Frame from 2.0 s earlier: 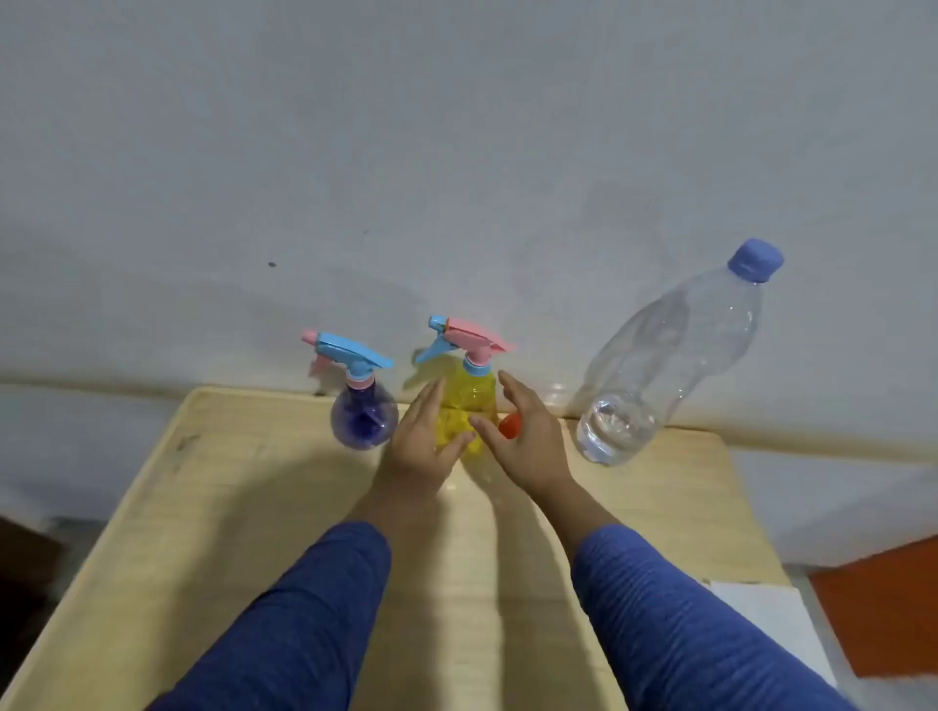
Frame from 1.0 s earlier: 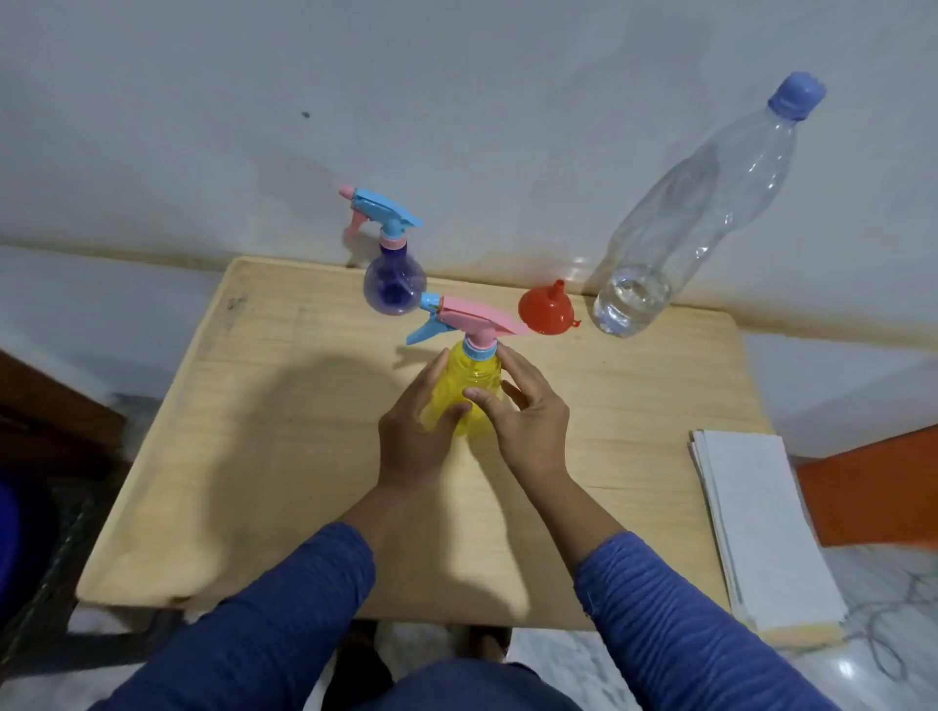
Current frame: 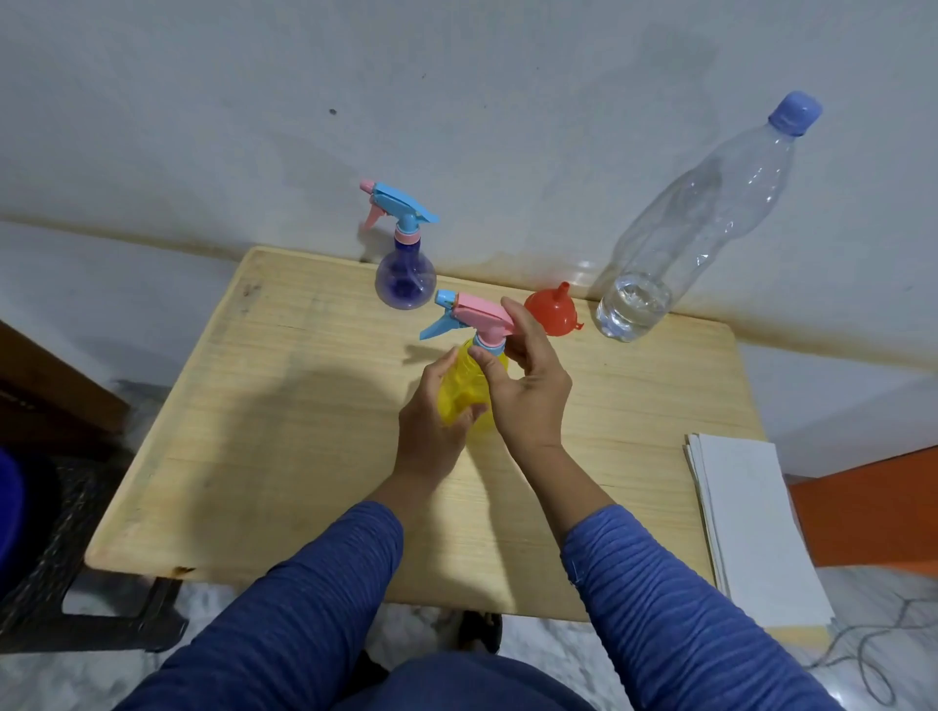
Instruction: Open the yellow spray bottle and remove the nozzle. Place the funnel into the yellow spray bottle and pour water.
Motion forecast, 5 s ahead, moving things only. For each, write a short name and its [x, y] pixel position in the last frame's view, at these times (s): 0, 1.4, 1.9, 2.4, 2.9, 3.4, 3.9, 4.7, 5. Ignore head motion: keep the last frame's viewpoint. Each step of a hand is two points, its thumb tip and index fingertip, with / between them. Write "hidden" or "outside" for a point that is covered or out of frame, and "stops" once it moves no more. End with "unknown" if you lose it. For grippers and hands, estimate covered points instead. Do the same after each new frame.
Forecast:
yellow spray bottle body: [467, 383] [464, 385] [470, 384] [469, 388] [476, 383] [478, 382] [479, 383] [484, 380] [487, 378]
pink spray nozzle with blue trigger and tube: [482, 315] [495, 325] [500, 322] [500, 320] [516, 143] [554, 185] [532, 344] [531, 362] [531, 362]
left hand: [479, 407]/[454, 351] [482, 408]/[457, 351] [485, 406]/[457, 352] [484, 407]/[456, 352] [485, 407]/[455, 352] [483, 407]/[459, 342] [496, 394]/[457, 341] stops
right hand: [474, 351]/[504, 298] [490, 355]/[508, 287] [500, 358]/[507, 284] [488, 356]/[499, 283] [505, 200]/[551, 115] [547, 226]/[575, 164] [536, 367]/[543, 323] [540, 318]/[569, 292] [537, 318]/[559, 284]

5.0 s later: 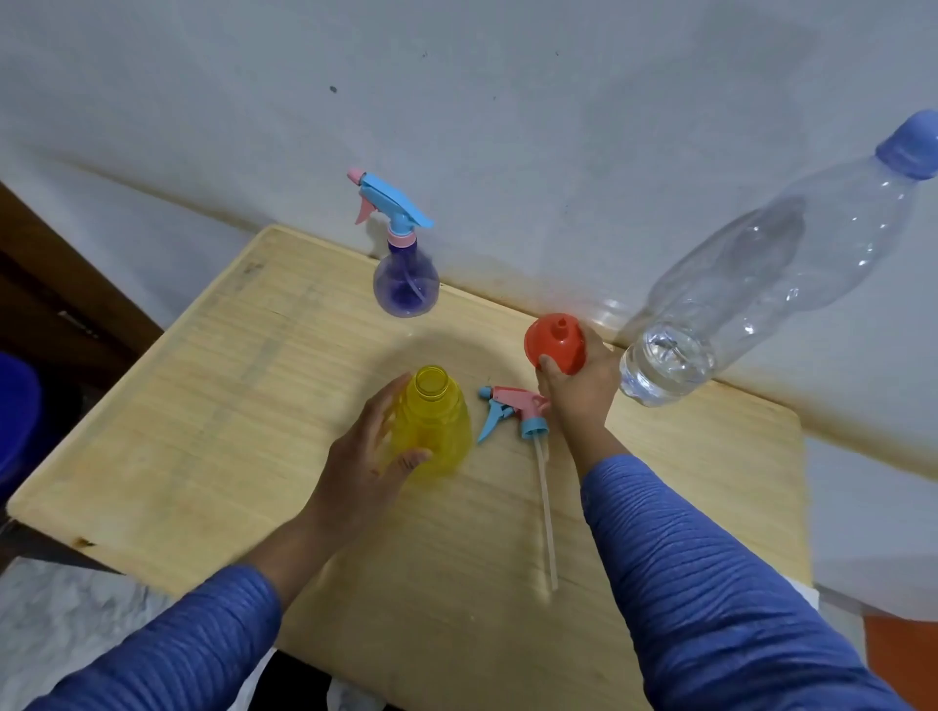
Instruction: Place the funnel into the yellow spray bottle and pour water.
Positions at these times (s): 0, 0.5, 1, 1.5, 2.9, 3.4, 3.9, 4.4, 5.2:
red funnel: [555, 342] [564, 315] [506, 309] [464, 335] [426, 356] stops
large clear plastic bottle: [774, 267] [774, 267] [774, 267] [774, 267] [774, 267] [774, 267] [774, 267] [774, 267] [777, 308]
blue bottle cap: [912, 144] [912, 144] [912, 144] [912, 144] [912, 144] [912, 144] [912, 144] [928, 144] outside
left hand: [436, 447]/[411, 372] [435, 444]/[407, 371] [432, 458]/[410, 373] [424, 453]/[407, 374] [424, 453]/[407, 372] [414, 449]/[388, 369] [384, 301]/[374, 299] [677, 128]/[650, 97] [897, 254]/[840, 174]
right hand: [539, 356]/[576, 322] [562, 331]/[598, 291] [523, 345]/[550, 263] [483, 369]/[477, 296] [422, 425]/[430, 385] [516, 340]/[515, 313] [554, 346]/[590, 337] [855, 176]/[886, 166] [907, 165]/outside

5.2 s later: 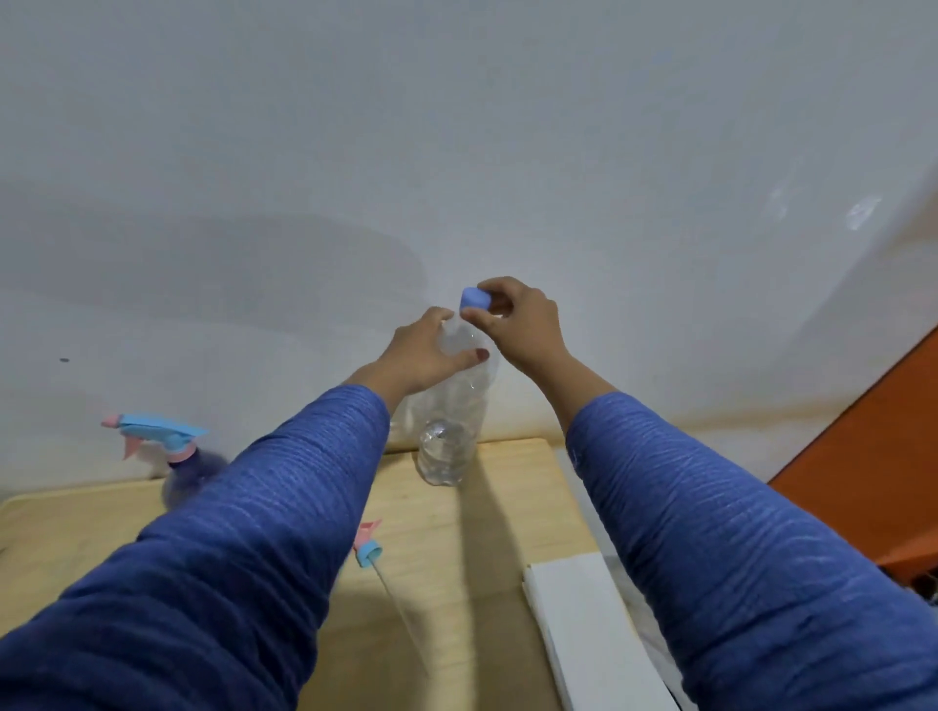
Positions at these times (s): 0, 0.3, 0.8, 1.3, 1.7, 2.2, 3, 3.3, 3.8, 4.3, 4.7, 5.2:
large clear plastic bottle: [457, 396] [461, 421] [464, 532] [463, 541] [460, 539] [463, 535] [474, 534] [471, 535] [449, 529] [404, 537] [408, 536] [413, 502]
blue bottle cap: [475, 301] [480, 335] [483, 401] [480, 416] [479, 416] [533, 492] [508, 628] stops
left hand: [487, 350]/[453, 314] [493, 395]/[457, 338] [495, 482]/[451, 401] [489, 506]/[451, 415] [488, 507]/[449, 415] [485, 510]/[444, 413] [481, 507]/[446, 414] [482, 512]/[448, 415] [460, 496]/[405, 410] [299, 638]/[233, 628] [281, 598]/[224, 576] [279, 601]/[223, 583]
right hand: [465, 311]/[477, 291] [470, 345]/[485, 320] [460, 410]/[481, 388] [456, 437]/[451, 399] [457, 435]/[437, 405] [523, 491]/[534, 478] [493, 647]/[506, 623] [485, 581]/[533, 514] [414, 521]/[478, 427] [379, 531]/[357, 426] [401, 537]/[318, 468] [406, 506]/[303, 461]

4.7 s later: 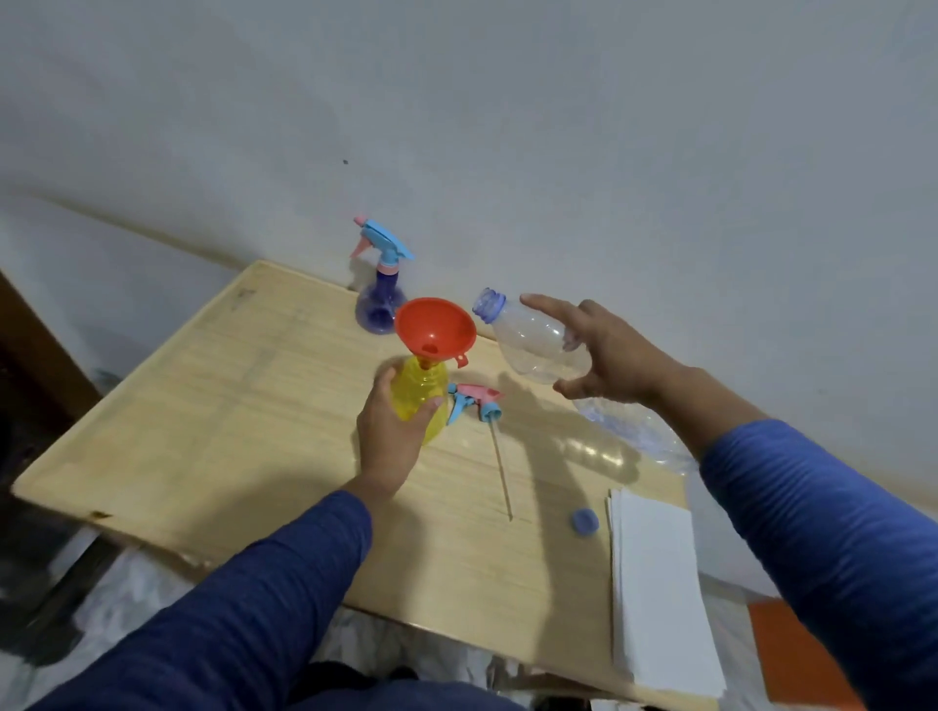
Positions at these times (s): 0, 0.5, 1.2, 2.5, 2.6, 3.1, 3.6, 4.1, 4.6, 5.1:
large clear plastic bottle: [580, 374] [595, 350] [604, 340] [582, 347] [581, 351] [625, 357] [621, 376] [634, 370] stops
right hand: [555, 386]/[527, 294] [569, 364]/[513, 288] [569, 355]/[504, 287] [558, 359]/[519, 272] [552, 358]/[536, 260] [599, 340]/[704, 274] [588, 361]/[696, 314] [634, 317]/[716, 272] [454, 371]/[462, 342] [453, 354]/[455, 345]

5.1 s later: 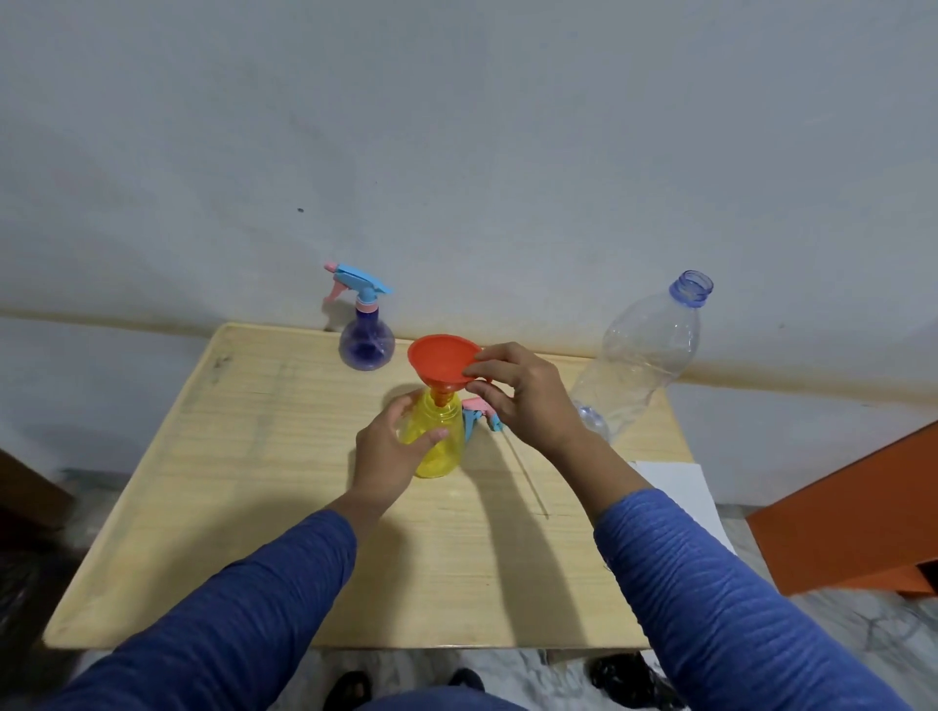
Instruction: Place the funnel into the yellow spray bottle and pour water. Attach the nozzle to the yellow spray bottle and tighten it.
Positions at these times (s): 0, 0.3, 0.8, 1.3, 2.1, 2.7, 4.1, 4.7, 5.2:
pink spray nozzle with blue trigger and tube: [479, 408] [479, 408] [479, 408] [479, 408] [479, 408] [480, 408] [511, 280] [492, 221] [434, 357]
red funnel: [444, 361] [439, 359] [440, 355] [444, 346] [474, 350] [420, 379] stops
right hand: [469, 386]/[467, 375] [468, 380]/[467, 368] [473, 379]/[470, 368] [471, 357]/[469, 345] [488, 365]/[480, 361] [486, 389]/[495, 351] [522, 307]/[532, 273] [482, 258]/[511, 226] [430, 382]/[448, 353]

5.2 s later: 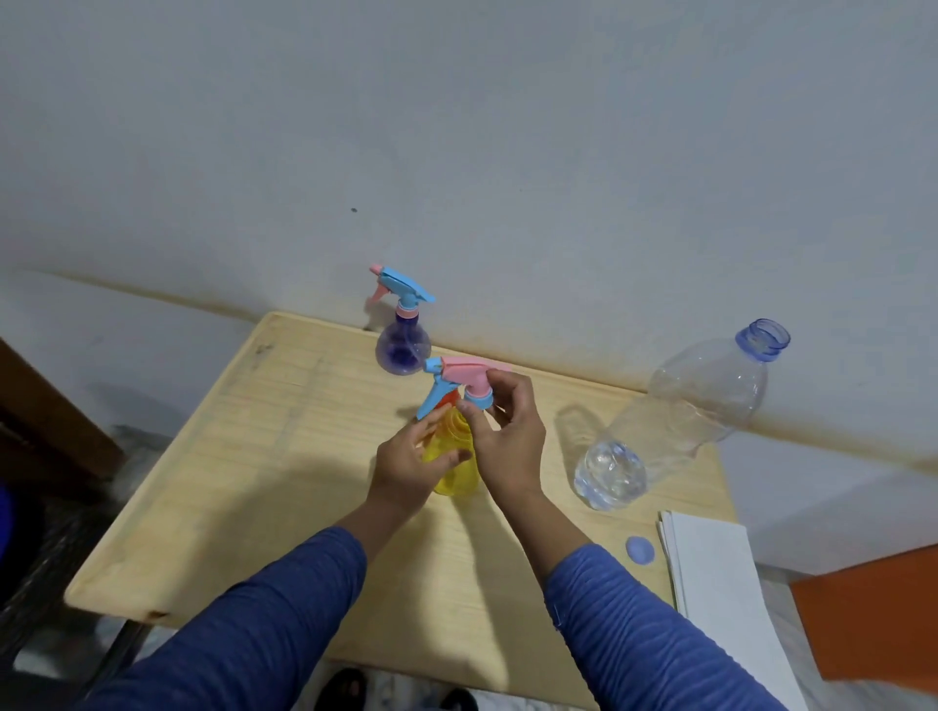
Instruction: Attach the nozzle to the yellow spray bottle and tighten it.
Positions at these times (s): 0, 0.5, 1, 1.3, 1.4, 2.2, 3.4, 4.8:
yellow spray bottle body: [451, 450] [454, 454] [456, 452] [458, 451] [455, 451] [456, 452] [459, 456] [531, 502]
pink spray nozzle with blue trigger and tube: [466, 375] [467, 391] [473, 383] [481, 386] [477, 387] [481, 389] [490, 382] [457, 406]
left hand: [471, 453]/[450, 408] [471, 453]/[449, 416] [469, 453]/[452, 407] [469, 453]/[452, 405] [468, 452]/[453, 404] [469, 453]/[453, 406] [473, 465]/[450, 420] [348, 508]/[278, 466]
right hand: [459, 401]/[480, 375] [463, 406]/[508, 352] [467, 415]/[457, 349] [468, 421]/[467, 356] [461, 422]/[468, 356] [471, 424]/[472, 367] [451, 397]/[483, 358] [473, 460]/[457, 453]

